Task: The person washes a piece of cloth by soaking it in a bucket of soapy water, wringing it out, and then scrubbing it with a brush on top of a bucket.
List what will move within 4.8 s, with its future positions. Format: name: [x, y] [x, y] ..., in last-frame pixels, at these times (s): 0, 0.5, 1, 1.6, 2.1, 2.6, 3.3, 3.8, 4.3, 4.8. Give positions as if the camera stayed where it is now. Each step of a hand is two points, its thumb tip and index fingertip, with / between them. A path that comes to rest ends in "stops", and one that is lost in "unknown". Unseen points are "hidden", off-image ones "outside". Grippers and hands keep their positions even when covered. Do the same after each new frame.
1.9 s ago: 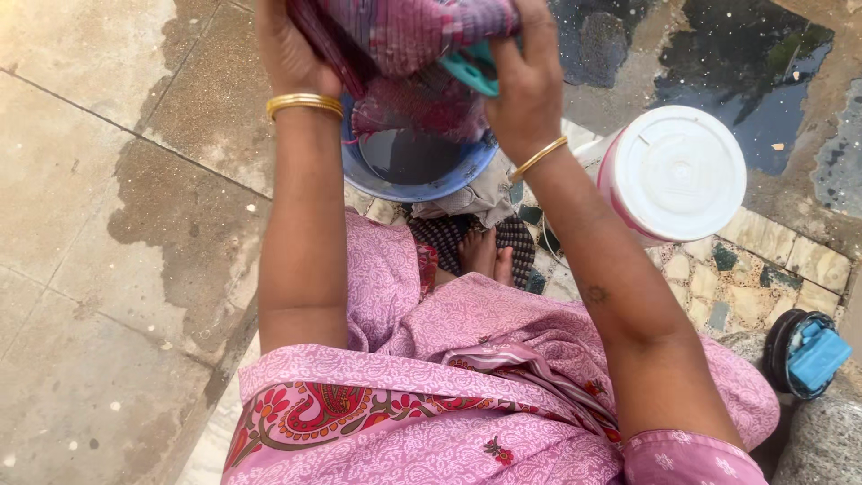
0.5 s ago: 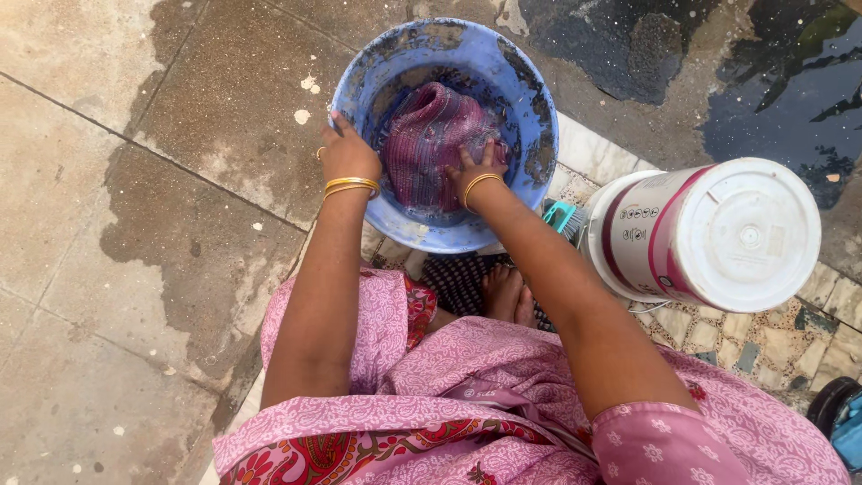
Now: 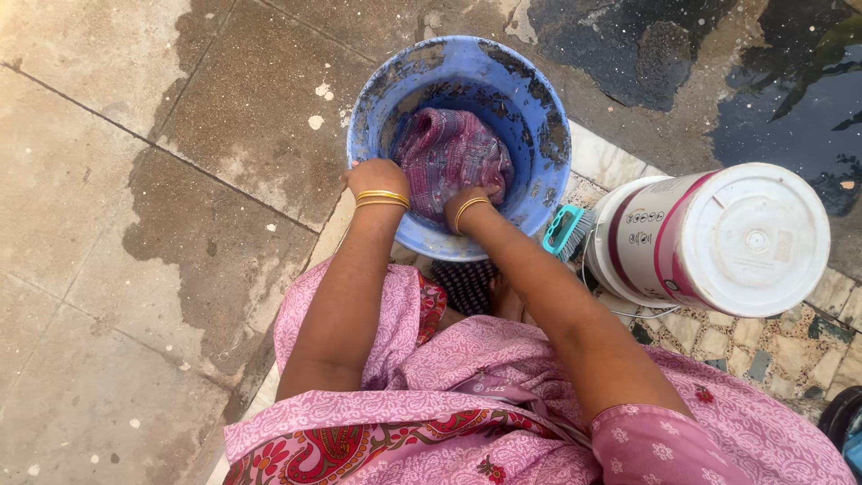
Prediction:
pink and purple woven cloth: [451, 159] [450, 154] [473, 124] [458, 150] [456, 146] [453, 147] [459, 153] [479, 137] [469, 150] [463, 124]
left hand: [390, 175]/[380, 172] [388, 162]/[377, 167] [394, 149]/[387, 151] [391, 161]/[383, 166] [396, 164]/[380, 162] [432, 187]/[417, 150] [408, 117]/[361, 96] [401, 115]/[367, 100] [417, 124]/[370, 100] [404, 117]/[374, 105]
right hand: [462, 224]/[460, 212] [473, 182]/[495, 163] [515, 76]/[517, 46] [435, 208]/[414, 173] [446, 211]/[436, 160] [437, 202]/[425, 182] [502, 141]/[504, 116] [561, 90]/[560, 57] [471, 183]/[464, 173] [520, 76]/[523, 37]

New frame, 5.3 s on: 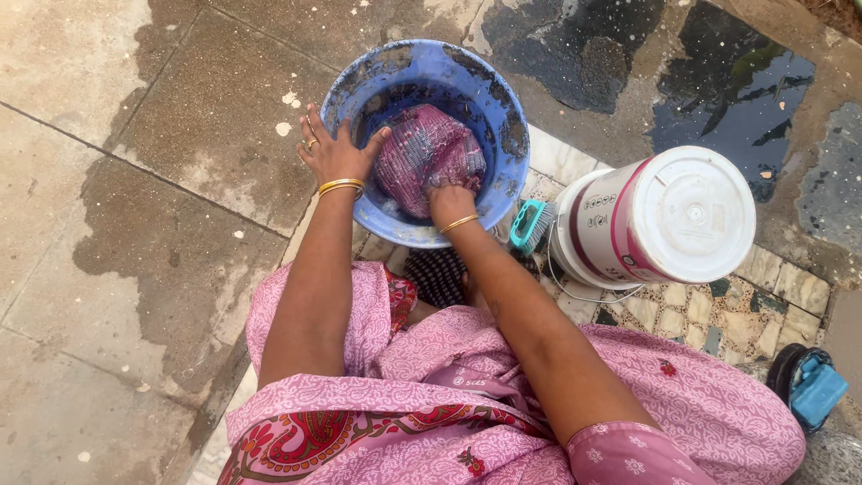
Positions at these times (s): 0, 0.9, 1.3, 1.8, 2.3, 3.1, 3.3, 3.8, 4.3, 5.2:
pink and purple woven cloth: [428, 155] [428, 154] [437, 139] [427, 144] [419, 161] [421, 170] [419, 170] [419, 141] [415, 126] [420, 175]
left hand: [389, 132]/[346, 119] [392, 133]/[350, 122] [397, 143]/[350, 124] [374, 136]/[353, 127] [400, 206]/[390, 188] [422, 142]/[385, 123] [419, 163]/[378, 145] [398, 111]/[393, 78] [431, 109]/[421, 63] [433, 183]/[423, 155]
right hand: [439, 199]/[433, 196] [454, 188]/[447, 180] [474, 109]/[470, 85] [423, 180]/[409, 174] [461, 204]/[460, 180] [462, 196]/[465, 193] [463, 195]/[466, 193] [464, 193]/[466, 190] stops

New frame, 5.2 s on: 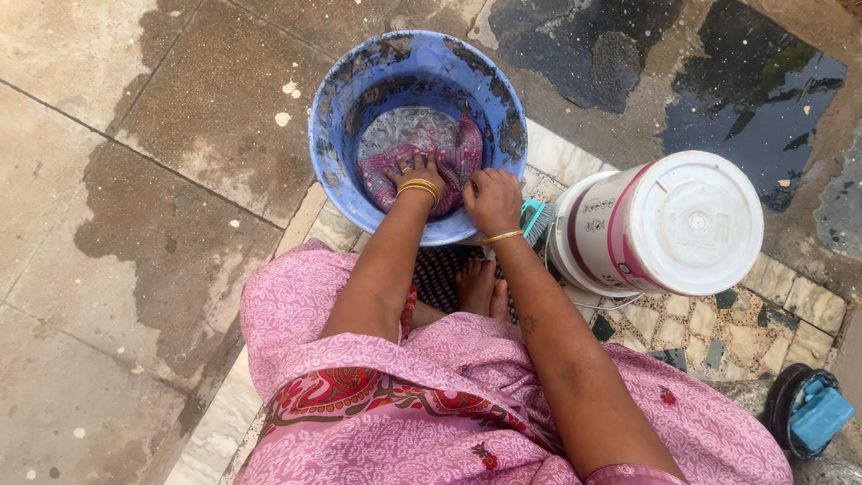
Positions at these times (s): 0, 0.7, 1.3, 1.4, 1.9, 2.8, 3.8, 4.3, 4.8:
pink and purple woven cloth: [424, 168] [430, 170] [429, 130] [437, 157] [431, 160] [431, 161] [363, 114] [575, 68] [745, 128]
left hand: [436, 177]/[429, 149] [405, 152]/[386, 140] [429, 78]/[416, 97] [446, 112]/[436, 134] [443, 214]/[441, 154] [411, 149]/[412, 148] [263, 69]/[246, 47] outside [589, 58]/[598, 35]
right hand: [468, 185]/[472, 181] [469, 183]/[474, 181] [469, 184]/[474, 180] [469, 185]/[474, 181] [470, 187]/[472, 183] [469, 189]/[471, 172] [471, 167]/[468, 148] [802, 68]/[797, 42] unknown

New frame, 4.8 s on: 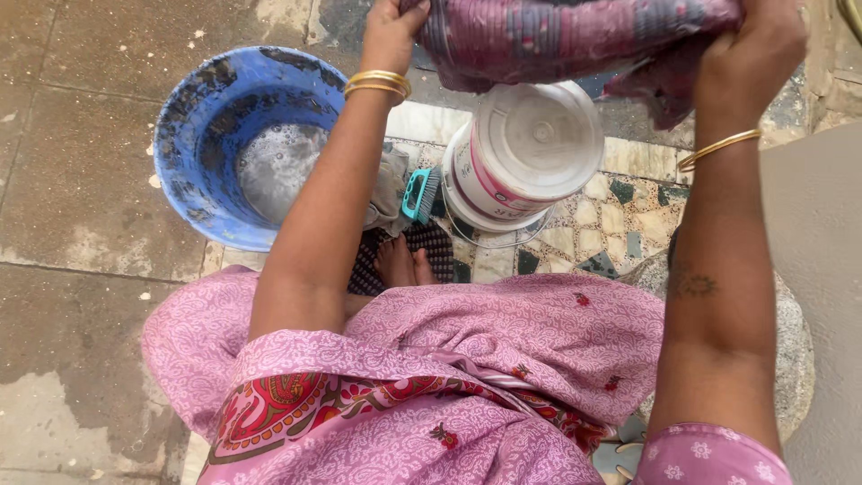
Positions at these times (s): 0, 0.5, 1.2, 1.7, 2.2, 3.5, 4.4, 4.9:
pink and purple woven cloth: [572, 38] [510, 122] [516, 131] [522, 129] [512, 138] [508, 168] [507, 162] [508, 158]
turquoise scrub brush: [420, 194] [404, 185] [411, 192] [409, 169] [569, 80] [561, 122] [550, 98] [521, 95]
left hand: [423, 17]/outside [403, 192]/[390, 181] [399, 194]/[396, 192] [393, 143]/[386, 141] [485, 88]/[491, 85] [488, 125]/[474, 93] [471, 109]/[461, 86] [471, 110]/[463, 89]

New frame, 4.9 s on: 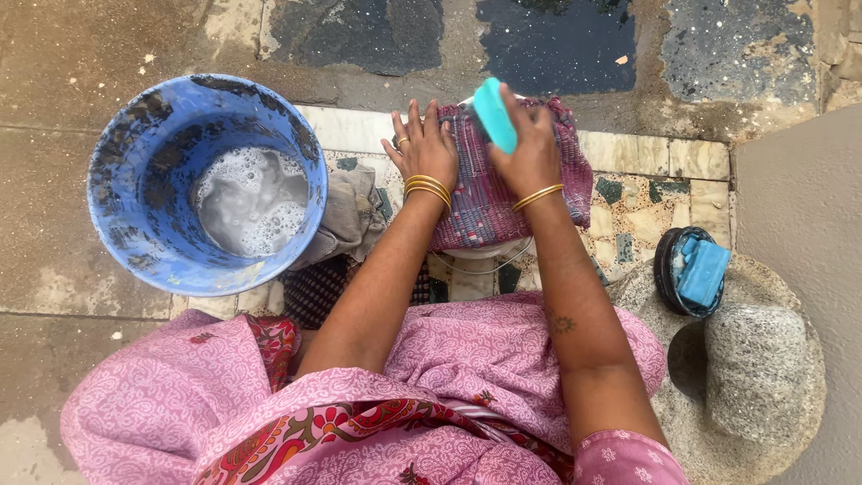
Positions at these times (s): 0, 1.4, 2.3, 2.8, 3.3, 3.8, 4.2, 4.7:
turquoise scrub brush: [494, 116] [562, 99] [541, 105] [482, 118] [463, 123] [459, 127] [510, 114] [497, 118]
right hand: [492, 150]/[505, 84] [581, 105]/[570, 101] [523, 134]/[571, 96] [477, 151]/[509, 89] [466, 153]/[493, 91] [466, 156]/[484, 95] [496, 147]/[521, 86] [490, 150]/[511, 90]

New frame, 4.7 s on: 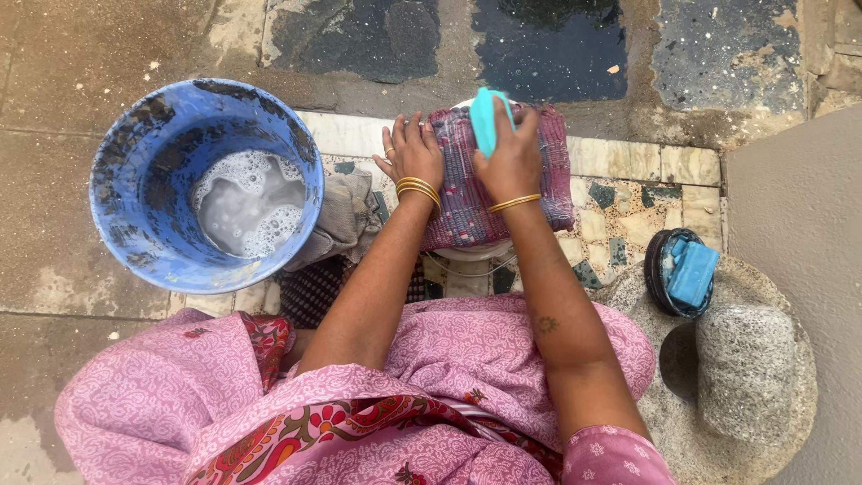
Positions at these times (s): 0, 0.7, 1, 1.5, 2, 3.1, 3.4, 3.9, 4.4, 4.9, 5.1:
pink and purple woven cloth: [482, 178] [483, 178] [483, 178] [483, 177] [482, 178] [467, 177] [468, 182] [468, 178] [458, 176] [486, 172] [492, 173]
turquoise scrub brush: [490, 124] [473, 126] [494, 124] [490, 123] [493, 122] [529, 116] [530, 119] [530, 116] [531, 118] [558, 122] [566, 121]
left hand: [426, 128]/[417, 115] [424, 128]/[416, 117] [425, 128]/[418, 118] [426, 127]/[419, 118] [425, 127]/[419, 120] [400, 133]/[406, 131] [391, 162]/[397, 169] [410, 143]/[409, 154] [412, 153]/[382, 131] [501, 163]/[488, 163] [503, 171]/[492, 165]
right hand: [484, 156]/[503, 96] [476, 160]/[492, 99] [487, 157]/[506, 97] [487, 154]/[504, 95] [488, 156]/[507, 97] [518, 148]/[549, 91] [520, 150]/[550, 92] [522, 151]/[553, 91] [521, 149]/[553, 91] [541, 139]/[574, 90] [554, 141]/[598, 79]

